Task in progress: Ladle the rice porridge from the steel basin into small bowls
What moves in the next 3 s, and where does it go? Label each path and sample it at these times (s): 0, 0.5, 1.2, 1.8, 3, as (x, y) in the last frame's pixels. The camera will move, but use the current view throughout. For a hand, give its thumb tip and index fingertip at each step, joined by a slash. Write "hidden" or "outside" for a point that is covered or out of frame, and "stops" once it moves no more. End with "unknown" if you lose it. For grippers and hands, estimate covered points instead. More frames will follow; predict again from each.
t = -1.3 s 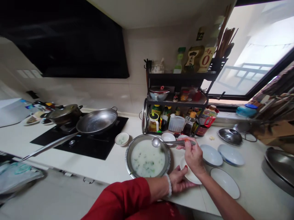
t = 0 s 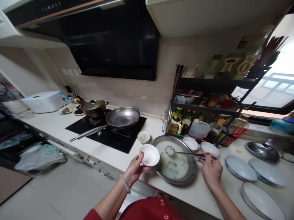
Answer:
steel ladle: (188, 154) (189, 155) (189, 156) (186, 161) (185, 161)
small white bowl: (149, 156) (156, 155) (154, 157) (150, 157) (160, 158)
left hand: (144, 152)/(145, 153) (151, 150)/(153, 153) (148, 152)/(150, 154) (144, 152)/(146, 154) (153, 152)/(156, 155)

